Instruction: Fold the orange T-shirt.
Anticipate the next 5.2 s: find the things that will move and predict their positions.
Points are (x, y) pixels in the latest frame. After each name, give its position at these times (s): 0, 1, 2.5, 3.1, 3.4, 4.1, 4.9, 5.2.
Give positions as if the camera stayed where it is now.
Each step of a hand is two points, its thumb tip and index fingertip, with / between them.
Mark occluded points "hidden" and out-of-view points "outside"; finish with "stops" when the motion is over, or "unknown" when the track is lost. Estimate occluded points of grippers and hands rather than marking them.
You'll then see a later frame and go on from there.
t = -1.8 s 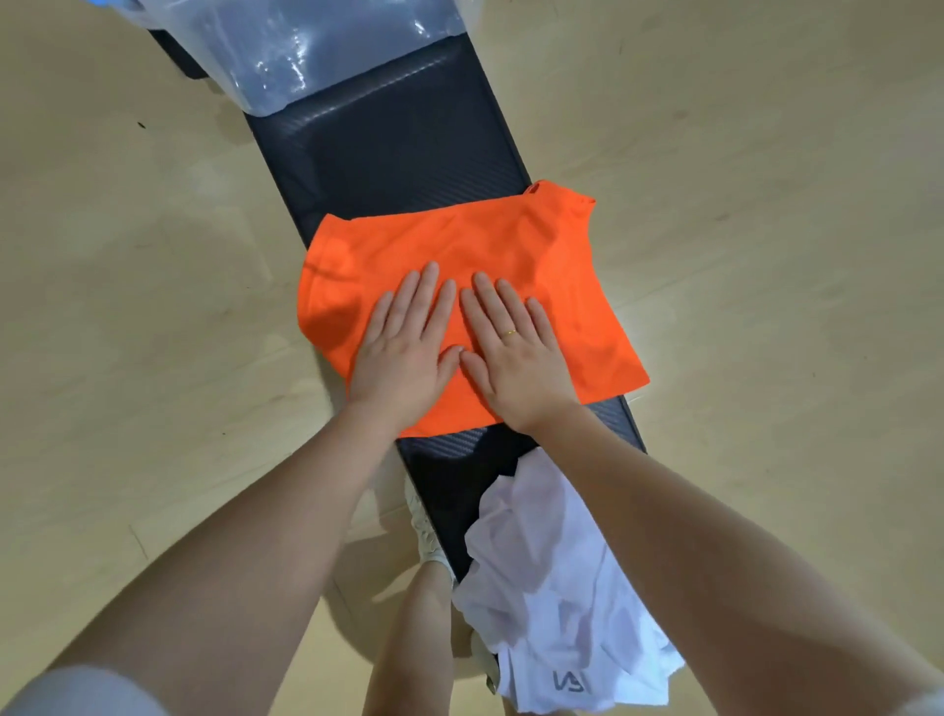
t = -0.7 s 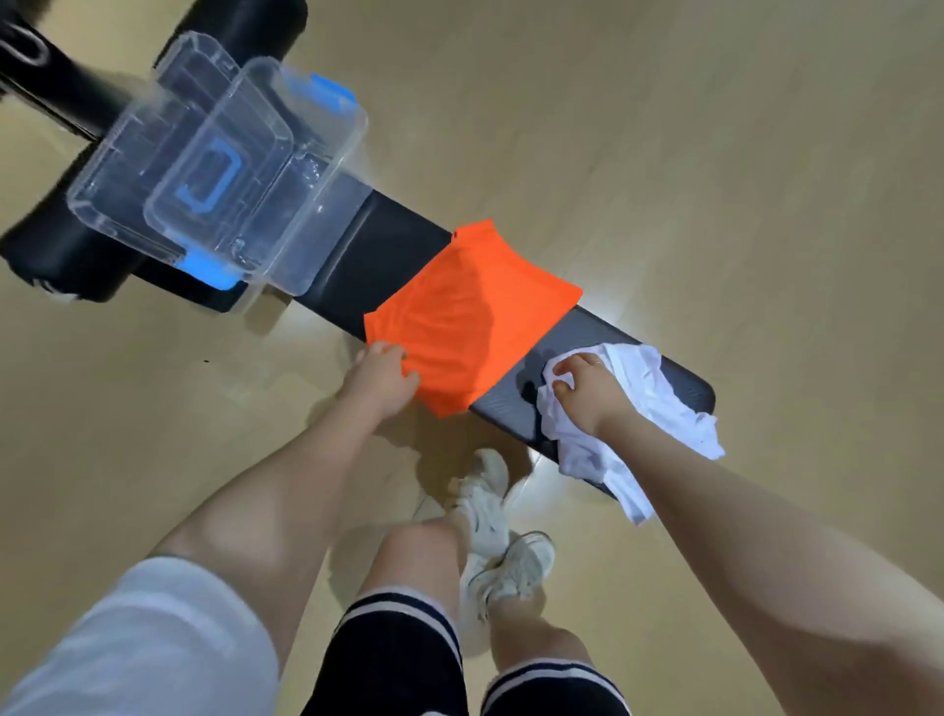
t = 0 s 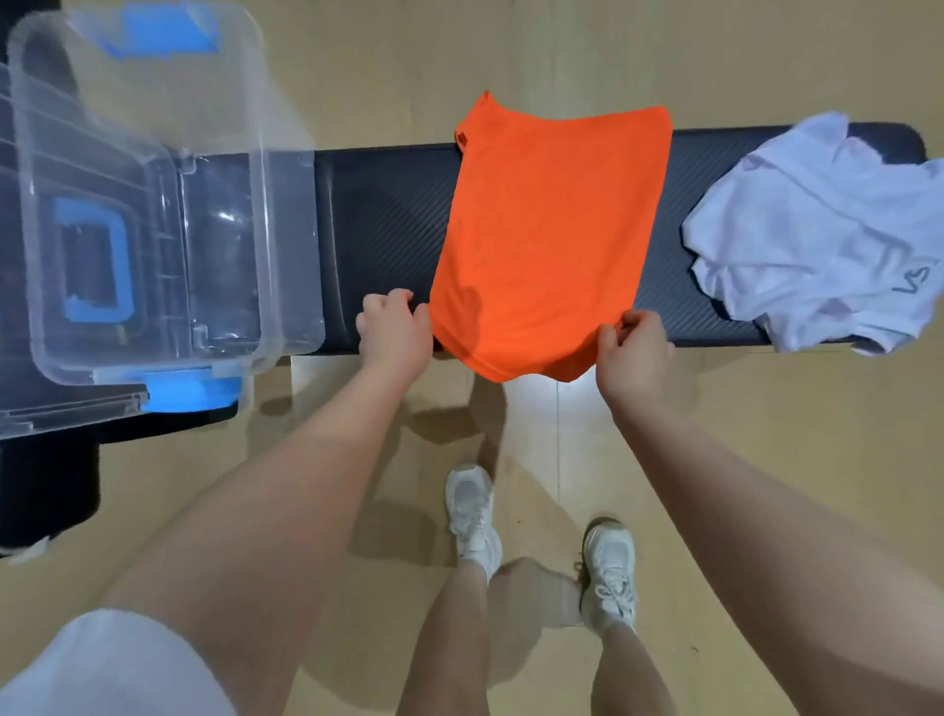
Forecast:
orange T-shirt: (549, 244) (571, 321) (576, 282) (575, 222) (572, 240) (560, 238) (596, 215) (564, 200)
left hand: (415, 300)/(406, 292) (499, 392)/(494, 388) (500, 211)/(463, 188) (543, 274)/(538, 224) (566, 306)/(520, 229) (569, 308)/(556, 328) (621, 287)/(608, 303) (594, 249)/(588, 265)
right hand: (610, 325)/(621, 321) (659, 445)/(684, 436) (662, 227)/(684, 197) (547, 262)/(548, 210) (613, 242)/(626, 195) (665, 163)/(655, 148) (673, 121)/(668, 110) (603, 120)/(583, 127)

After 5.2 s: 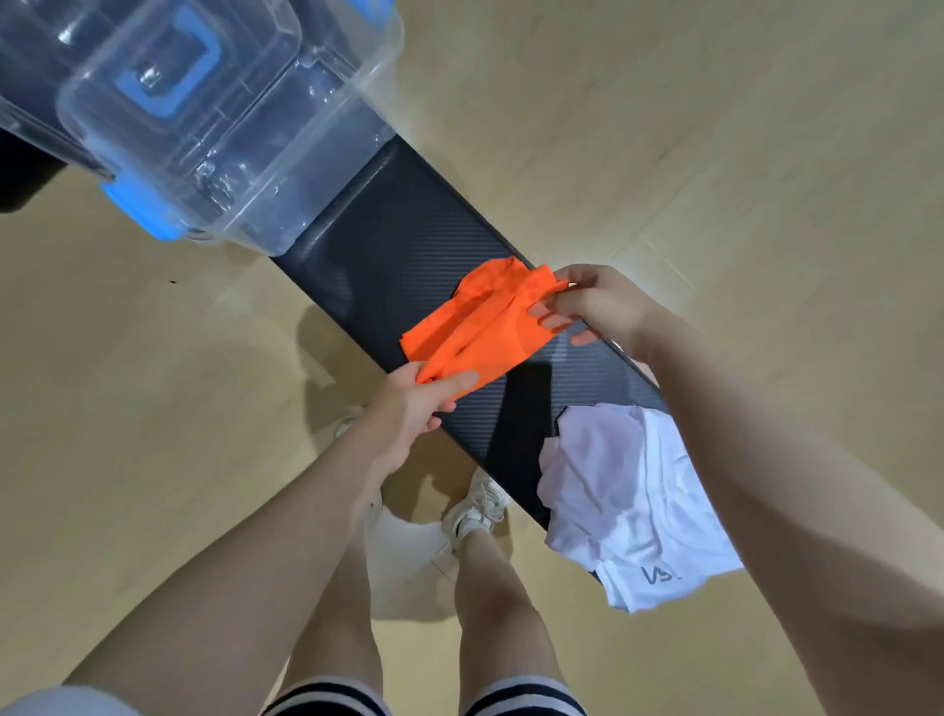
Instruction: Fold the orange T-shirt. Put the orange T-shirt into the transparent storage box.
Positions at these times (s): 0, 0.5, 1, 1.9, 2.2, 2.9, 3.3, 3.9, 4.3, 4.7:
orange T-shirt: (484, 325) (466, 321) (475, 314) (480, 332) (461, 326) (170, 28) (222, 31) (312, 143) stops
left hand: (472, 370)/(461, 376) (414, 312)/(402, 342) (410, 316)/(399, 334) (424, 365)/(419, 378) (392, 369)/(395, 377) outside outside outside outside outside/(23, 112)
right hand: (550, 303)/(536, 295) (534, 278)/(536, 263) (431, 357)/(432, 310) (499, 331)/(511, 342) (451, 337)/(455, 330) outside (231, 53)/(230, 14) (261, 169)/(313, 140) (182, 49)/(210, 51) (137, 333)/(171, 293)

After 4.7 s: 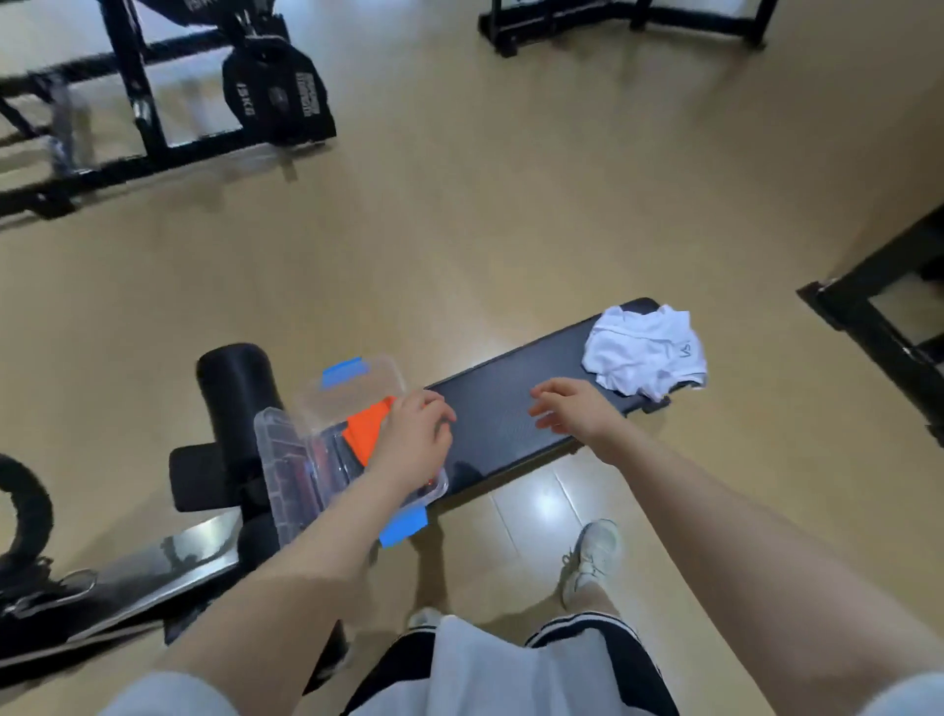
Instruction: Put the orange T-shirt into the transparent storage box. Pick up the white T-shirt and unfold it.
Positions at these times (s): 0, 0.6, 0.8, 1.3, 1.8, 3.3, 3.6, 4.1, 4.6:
white sleeveless T-shirt: (645, 351) (645, 351) (634, 355) (627, 361) (685, 279) (747, 129) (777, 137) (759, 142) (720, 162)
left hand: (440, 426)/(449, 428) (676, 346)/(678, 352) (652, 336)/(657, 344) (625, 332)/(633, 338) (742, 186)/(733, 187) outside outside outside (843, 10)/(788, 2)
right hand: (543, 397)/(527, 398) (767, 373)/(747, 373) (704, 352)/(701, 350) (657, 343)/(659, 348) (745, 146)/(742, 156) outside outside (869, 55)/(883, 54) (877, 9)/(906, 7)

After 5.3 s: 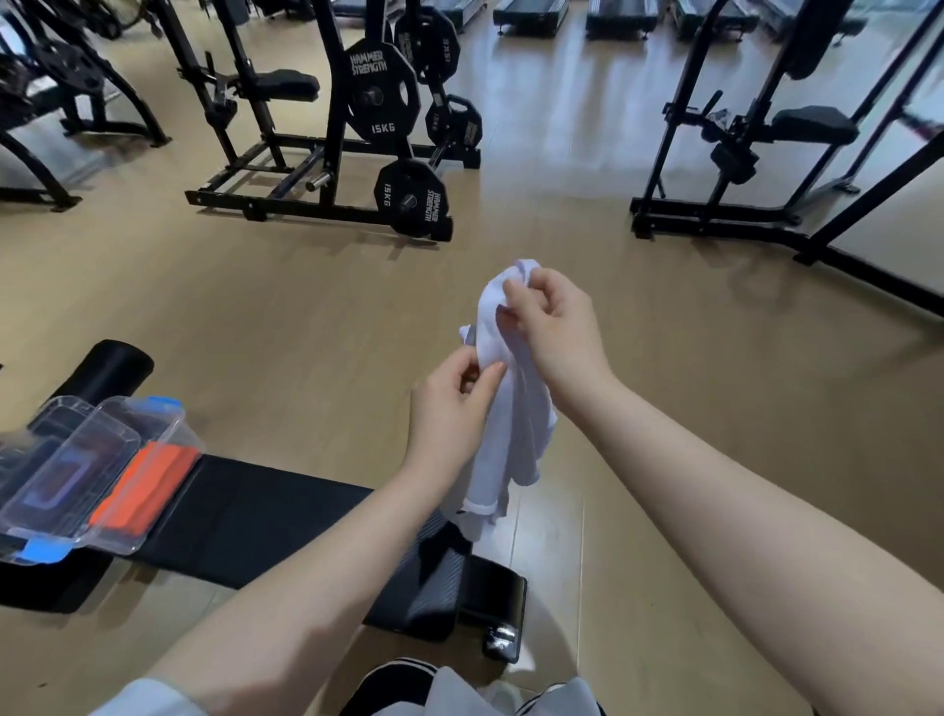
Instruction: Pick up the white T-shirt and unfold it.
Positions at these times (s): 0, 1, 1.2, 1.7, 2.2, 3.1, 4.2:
white sleeveless T-shirt: (506, 406) (515, 472) (516, 459) (497, 499) (508, 455) (532, 471) (536, 452)
left hand: (498, 363)/(481, 392) (507, 439)/(493, 409) (503, 403)/(506, 389) (498, 352)/(517, 331) (449, 332)/(458, 328) (530, 424)/(530, 396) (505, 318)/(531, 326)
right hand: (511, 285)/(511, 304) (522, 344)/(520, 353) (522, 338)/(515, 350) (509, 383)/(518, 382) (580, 418)/(573, 422) (547, 367)/(543, 355) (537, 399)/(538, 392)

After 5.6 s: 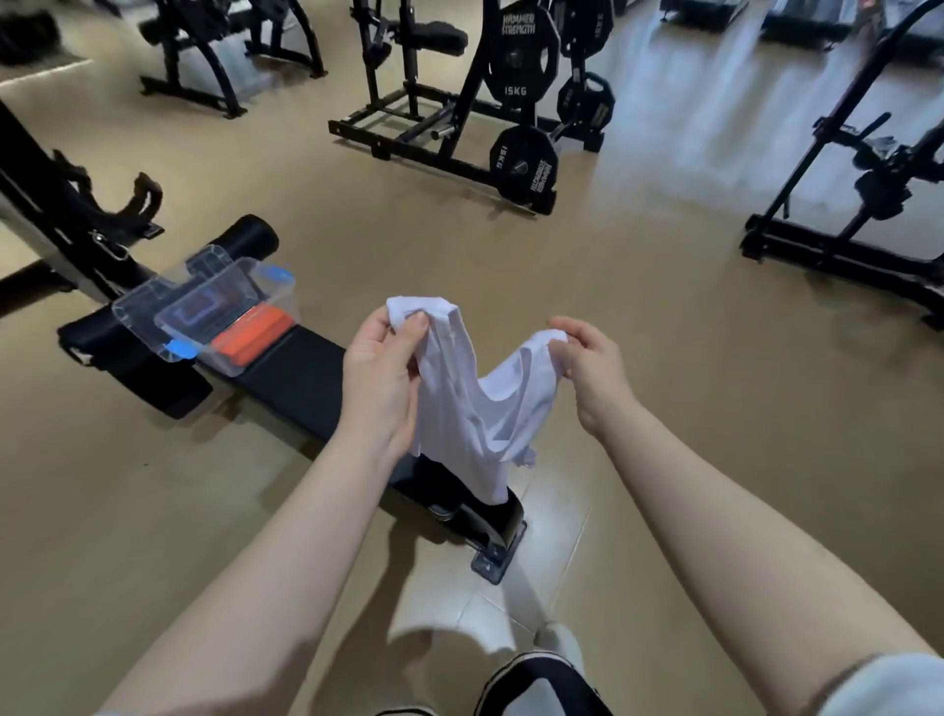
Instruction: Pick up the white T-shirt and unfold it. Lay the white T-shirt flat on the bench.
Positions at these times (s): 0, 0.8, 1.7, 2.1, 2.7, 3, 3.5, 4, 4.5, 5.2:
white sleeveless T-shirt: (472, 406) (570, 434) (353, 401) (352, 393) (368, 407) (382, 416) (401, 423) (401, 429) (411, 437) (417, 431)
left hand: (423, 315)/(428, 310) (391, 356)/(416, 358) (249, 378)/(254, 380) (249, 367)/(250, 363) (404, 425)/(389, 422) (447, 466)/(431, 471) (454, 470)/(434, 462) (443, 523)/(456, 529) (431, 522)/(433, 512) (420, 540)/(427, 543)
right hand: (558, 353)/(547, 324) (581, 258)/(584, 260) (352, 313)/(346, 316) (333, 310)/(330, 307) (442, 395)/(447, 409) (481, 439)/(486, 429) (491, 448)/(493, 455) (516, 419)/(511, 430) (508, 455)/(503, 450) (545, 425)/(554, 423)

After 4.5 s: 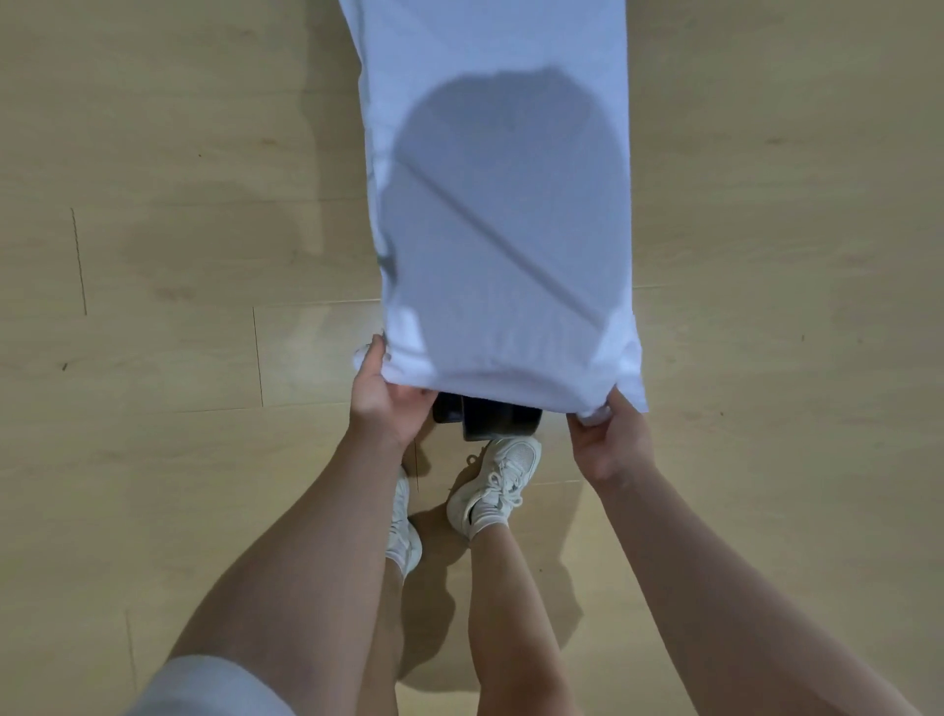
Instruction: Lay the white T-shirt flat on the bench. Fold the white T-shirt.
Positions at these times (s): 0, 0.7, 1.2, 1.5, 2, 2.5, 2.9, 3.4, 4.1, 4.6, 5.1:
white sleeveless T-shirt: (501, 177) (469, 175) outside outside outside outside outside outside outside outside outside
left hand: (385, 332)/(410, 319) (230, 400)/(203, 441) outside outside outside outside outside outside (425, 119)/(427, 148) (417, 96)/(443, 78) outside
right hand: (592, 387)/(596, 377) (727, 504)/(760, 557) outside (914, 112)/outside outside outside outside (628, 15)/(670, 29) (513, 214)/(530, 204) (613, 222)/(620, 222) (733, 243)/(705, 230)

